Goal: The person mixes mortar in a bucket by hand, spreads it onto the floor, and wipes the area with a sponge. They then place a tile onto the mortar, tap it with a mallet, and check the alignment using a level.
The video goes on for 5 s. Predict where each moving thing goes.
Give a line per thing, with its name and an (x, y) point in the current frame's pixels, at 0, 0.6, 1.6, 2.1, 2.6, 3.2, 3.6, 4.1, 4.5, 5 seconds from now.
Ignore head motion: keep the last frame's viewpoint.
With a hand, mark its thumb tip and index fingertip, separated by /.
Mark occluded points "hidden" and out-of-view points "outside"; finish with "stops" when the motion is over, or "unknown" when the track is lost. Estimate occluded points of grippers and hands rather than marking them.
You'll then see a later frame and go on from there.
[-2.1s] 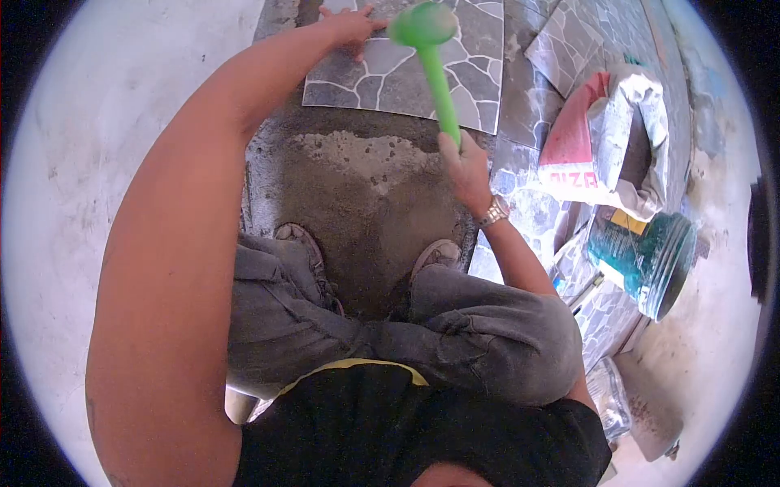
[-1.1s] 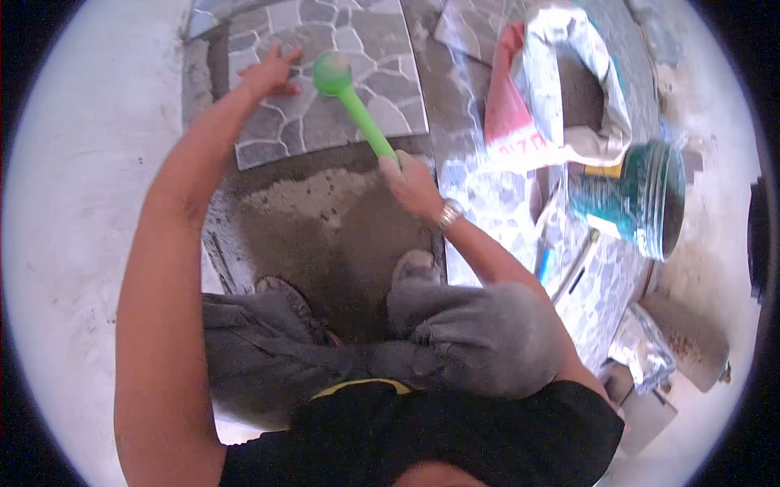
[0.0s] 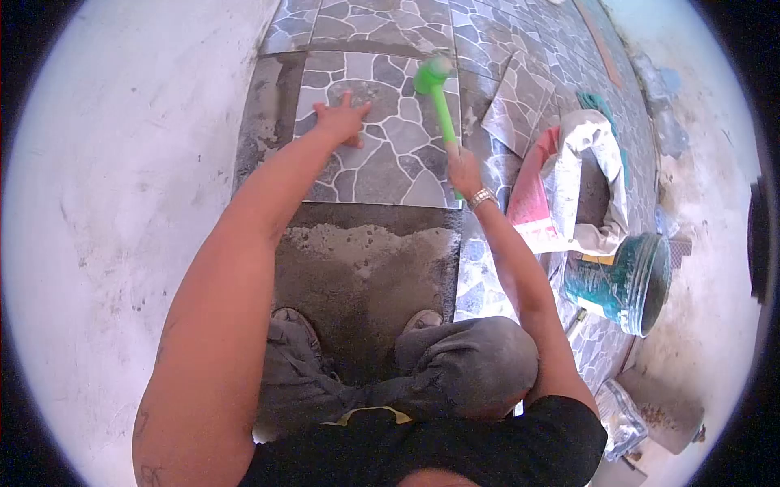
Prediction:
green rubber mallet: (440, 102) (441, 117) (494, 359) (499, 354) stops
silver spirit level: (575, 323) (575, 323) (575, 323) (575, 323) (575, 323) (575, 323) (575, 323) (565, 351) (607, 384) (663, 381)
red and white cement bag: (570, 189) (570, 189) (570, 189) (570, 189) (570, 189) (575, 192) (584, 164) (593, 162) stops
left hand: (357, 148)/(370, 105) (356, 147)/(369, 105) (295, 103)/(303, 83) (272, 97)/(278, 77) (295, 111)/(305, 83) (276, 117)/(280, 98) (266, 120)/(270, 104) (260, 96)/(270, 82) (272, 101)/(262, 103) (306, 35)/(301, 14)
right hand: (449, 141)/(450, 157) (449, 154)/(450, 167) (485, 387)/(493, 384) (555, 344)/(563, 347) (543, 313)/(553, 306) (529, 209)/(566, 239) (559, 192)/(568, 192) (533, 368)/(544, 372) (580, 395)/(571, 394) (674, 344)/(676, 329)

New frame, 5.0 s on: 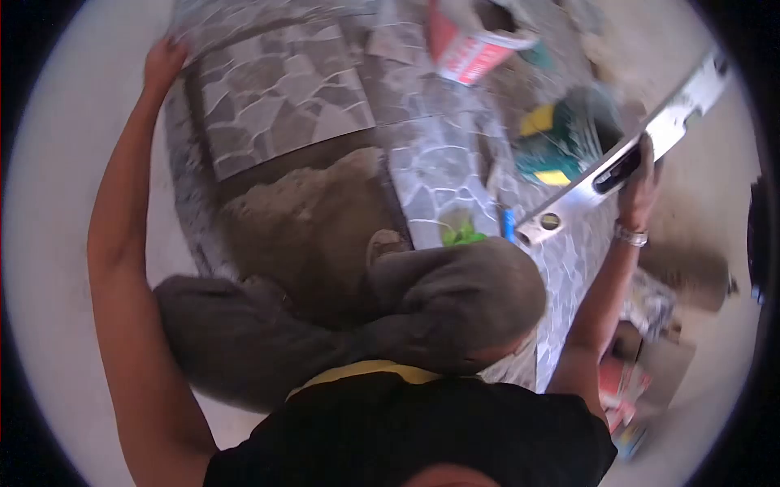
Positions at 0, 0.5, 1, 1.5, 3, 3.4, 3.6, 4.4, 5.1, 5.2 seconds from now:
silver spirit level: (628, 152) (329, 51) (389, 108) (385, 115) (406, 114) (402, 113) (400, 114) (398, 113) (406, 112) (421, 109)
left hand: (185, 41)/(178, 29) (179, 93)/(176, 70) (246, 149)/(249, 135) (226, 161)/(223, 157) (235, 157)/(227, 159) (235, 156)/(225, 159) (229, 159)/(220, 159) (232, 157)/(225, 158) (241, 160)/(236, 152) (260, 151)/(251, 145)
right hand: (638, 147)/(633, 136) (419, 55)/(418, 41) (433, 103)/(431, 97) (431, 110)/(430, 105) (428, 108)/(425, 104) (427, 108)/(424, 103) (428, 108)/(425, 104) (431, 113)/(427, 99) (477, 212)/(478, 208) (483, 233)/(485, 229)

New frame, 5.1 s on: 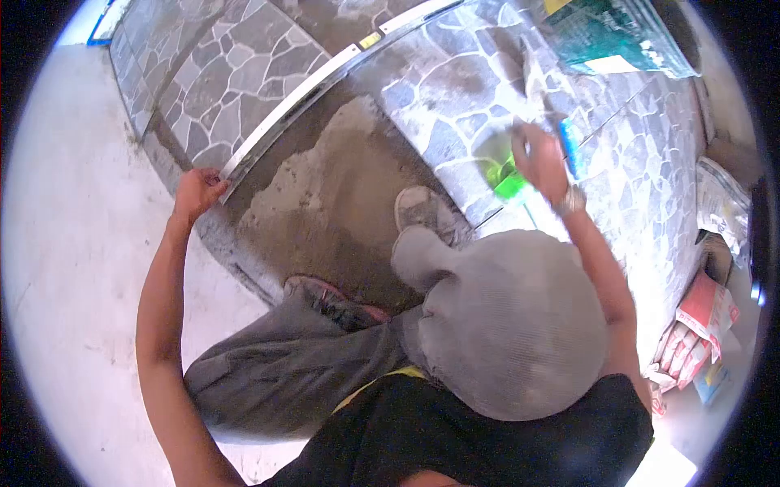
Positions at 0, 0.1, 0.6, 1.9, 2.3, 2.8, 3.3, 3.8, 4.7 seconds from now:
green rubber mallet: (512, 185) (512, 185) (526, 185) (204, 108) (248, 115) (217, 106) (215, 95) (238, 72) (245, 47)
silver spirit level: (369, 41) (385, 31) (397, 34) outside stops
left hand: (224, 185)/(217, 179) (233, 169)/(225, 165) (372, 39)/(360, 33) unknown
right hand: (516, 140)/(517, 133) (533, 165)/(535, 158) (529, 226)/(540, 218) (226, 131)/(247, 135) (273, 147)/(295, 147) (258, 143)/(283, 148) (259, 126)/(271, 124) (266, 101)/(289, 113) (271, 75)/(286, 80)

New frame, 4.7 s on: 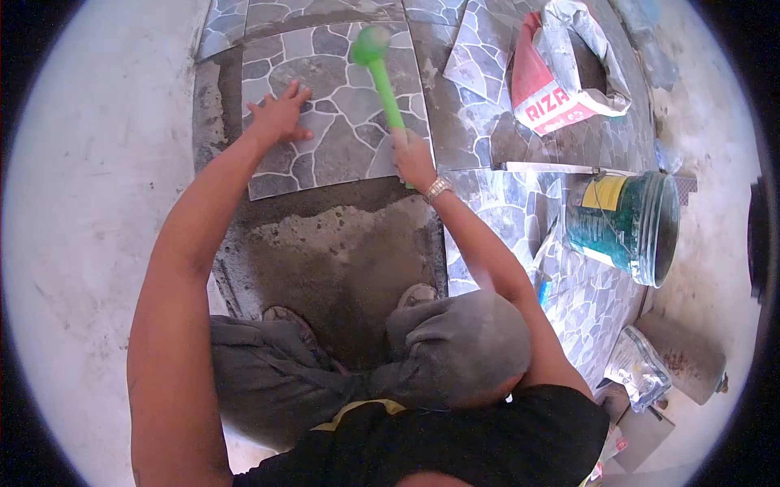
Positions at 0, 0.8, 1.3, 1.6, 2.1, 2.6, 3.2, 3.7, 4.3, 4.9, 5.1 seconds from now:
green rubber mallet: (381, 80) (373, 39) (405, 57) (396, 87) (403, 115) (406, 117) (393, 21) (373, 32) (421, 71) (492, 271) (498, 282)
silver spirit level: (570, 169) (570, 169) (570, 169) (570, 169) (570, 169) (570, 169) (570, 169) (570, 169) (570, 169) (556, 163) (543, 151)
left hand: (304, 138)/(307, 92) (305, 138)/(306, 90) (304, 139)/(310, 91) (304, 140)/(310, 93) (340, 82)/(339, 65) (389, 34)/(399, 22) unknown
right hand: (395, 133)/(396, 142) (392, 102)/(396, 112) (417, 132)/(413, 148) (419, 150)/(419, 166) (426, 169)/(432, 184) (432, 174)/(438, 187) (422, 80)/(424, 95) (395, 85)/(397, 105) (436, 131)/(438, 144) (494, 297)/(503, 292) (497, 306)/(505, 303)

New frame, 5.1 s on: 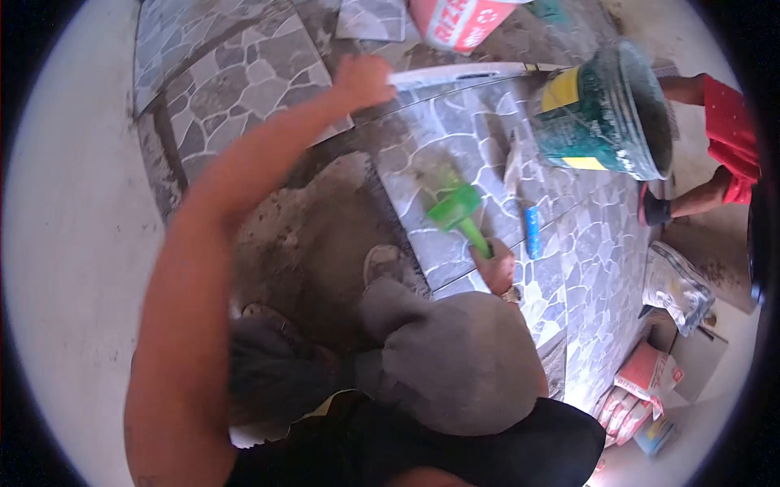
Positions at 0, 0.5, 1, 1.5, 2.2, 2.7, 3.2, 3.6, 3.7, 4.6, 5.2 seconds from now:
silver spirit level: (481, 72) (342, 113) (345, 114) (343, 114) (343, 114) (345, 113) (372, 23) (181, 37) (181, 35) outside outside
left hand: (385, 93)/(377, 81) (195, 209)/(190, 194) (200, 201)/(198, 181) (214, 200)/(205, 172) (220, 190)/(211, 172) (239, 184)/(227, 167) (247, 152)/(243, 152) (176, 106)/(183, 121) (181, 102)/(188, 118) outside/(365, 4) (376, 63)/(377, 60)
right hand: (473, 249)/(483, 244) (474, 245)/(485, 243) (473, 245)/(485, 247) (473, 245)/(486, 247) (475, 245)/(488, 247) (476, 246)/(487, 244) (476, 245)/(487, 247) (474, 243)/(485, 246) (475, 244)/(486, 247) (478, 244)/(488, 239) (507, 246)/(517, 243)

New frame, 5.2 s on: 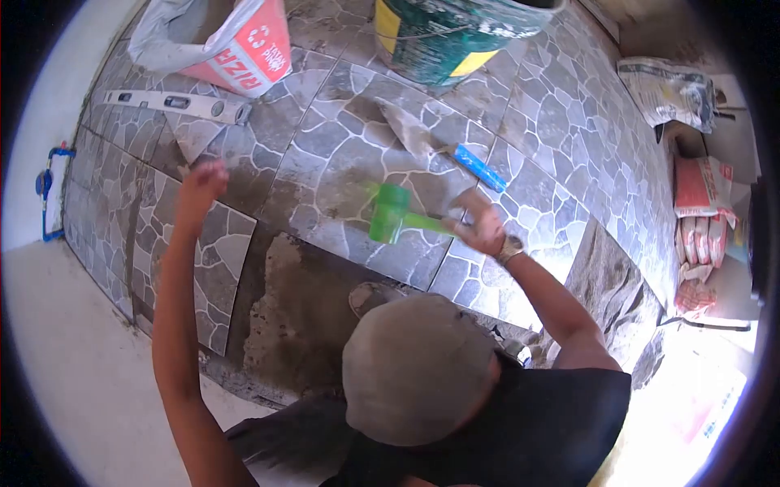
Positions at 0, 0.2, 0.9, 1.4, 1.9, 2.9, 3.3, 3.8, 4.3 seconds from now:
blue sponge: hidden hidden hidden hidden hidden (146, 299) (136, 159) (126, 253) (108, 293)
left hand: (217, 172)/(219, 165) (217, 209)/(218, 200) outside (462, 9)/(455, 9) outside (144, 295)/(128, 284) (141, 166)/(138, 160) (132, 261)/(129, 251) (111, 299)/(107, 295)
right hand: (453, 214)/(462, 201) (518, 165)/(530, 158) (528, 187)/(531, 190) (527, 191)/(531, 193) (527, 190)/(532, 187) outside outside outside outside

